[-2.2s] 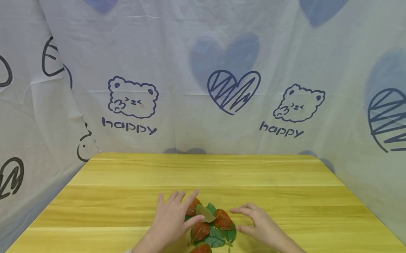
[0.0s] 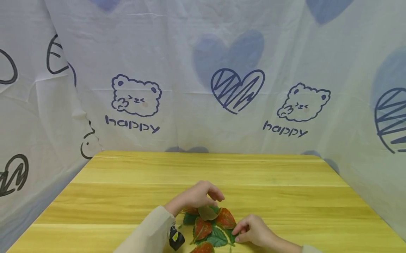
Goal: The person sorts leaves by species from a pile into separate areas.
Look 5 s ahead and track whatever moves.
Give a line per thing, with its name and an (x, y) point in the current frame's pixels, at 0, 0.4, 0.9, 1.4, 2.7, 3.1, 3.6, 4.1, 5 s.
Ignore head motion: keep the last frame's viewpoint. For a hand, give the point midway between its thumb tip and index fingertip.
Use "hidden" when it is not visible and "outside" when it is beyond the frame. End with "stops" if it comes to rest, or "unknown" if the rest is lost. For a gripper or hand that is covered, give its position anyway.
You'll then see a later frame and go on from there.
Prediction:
red-orange leaf: (225, 219) (225, 219) (226, 219) (228, 215) (214, 188) (210, 186) (195, 180) (177, 177) (156, 179)
left hand: (218, 199) (219, 203) (219, 207) (220, 204) (213, 187) (205, 182) (192, 175) (175, 174) (155, 172)

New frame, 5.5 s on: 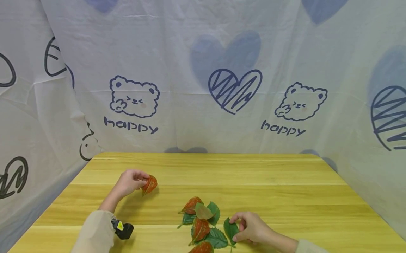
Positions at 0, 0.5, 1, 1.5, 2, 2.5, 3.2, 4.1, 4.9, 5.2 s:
left hand: (149, 177) (148, 181) (149, 182) (150, 177) (161, 176) (175, 184) (195, 198) (202, 217) (197, 226) (197, 227)

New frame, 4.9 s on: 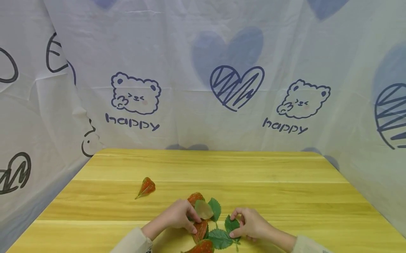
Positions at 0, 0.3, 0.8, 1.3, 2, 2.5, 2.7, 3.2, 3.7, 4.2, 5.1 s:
dark green leaf: (232, 226) (232, 226) (235, 225) (238, 220) (242, 194) (243, 187) (245, 186) stops
right hand: (227, 223) (227, 223) (230, 224) (231, 217) (238, 191) (240, 183) (241, 182) (243, 183) (243, 182) (246, 183) (240, 202)

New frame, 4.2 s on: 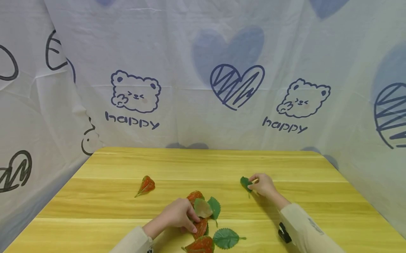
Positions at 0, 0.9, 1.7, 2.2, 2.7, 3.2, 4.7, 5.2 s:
left hand: (197, 223) (197, 223) (197, 223) (197, 223) (197, 222) (200, 214) (214, 207) (211, 202)
right hand: (245, 182) (240, 201) (230, 220) (228, 228) stops

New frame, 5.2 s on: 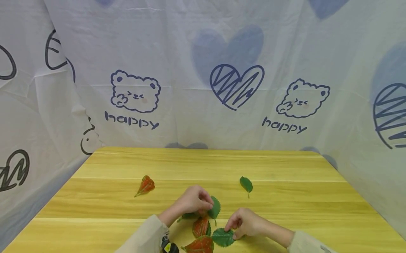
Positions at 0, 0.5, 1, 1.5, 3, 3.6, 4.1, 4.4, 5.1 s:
red leaf with a pale underside: (201, 212) (196, 210) (192, 202) (191, 195) (167, 180) (160, 183) (155, 185) stops
left hand: (210, 202) (198, 194) (188, 186) (186, 182) (164, 178) (157, 184) (153, 187) (151, 186) (155, 181)

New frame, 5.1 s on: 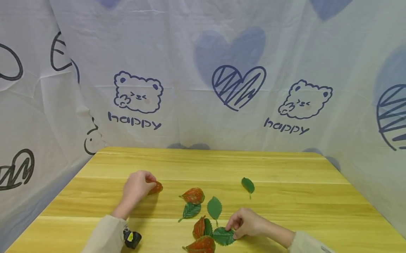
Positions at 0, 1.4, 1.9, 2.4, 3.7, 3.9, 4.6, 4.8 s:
broad serrated green leaf: (224, 236) (224, 236) (224, 236) (225, 237) (223, 224) (225, 220) (232, 203) (233, 201)
left hand: (157, 181) (189, 199) (193, 203) (193, 207) stops
right hand: (228, 228) (228, 230) (228, 230) (228, 231) (228, 225) (230, 222) (232, 198) (234, 196)

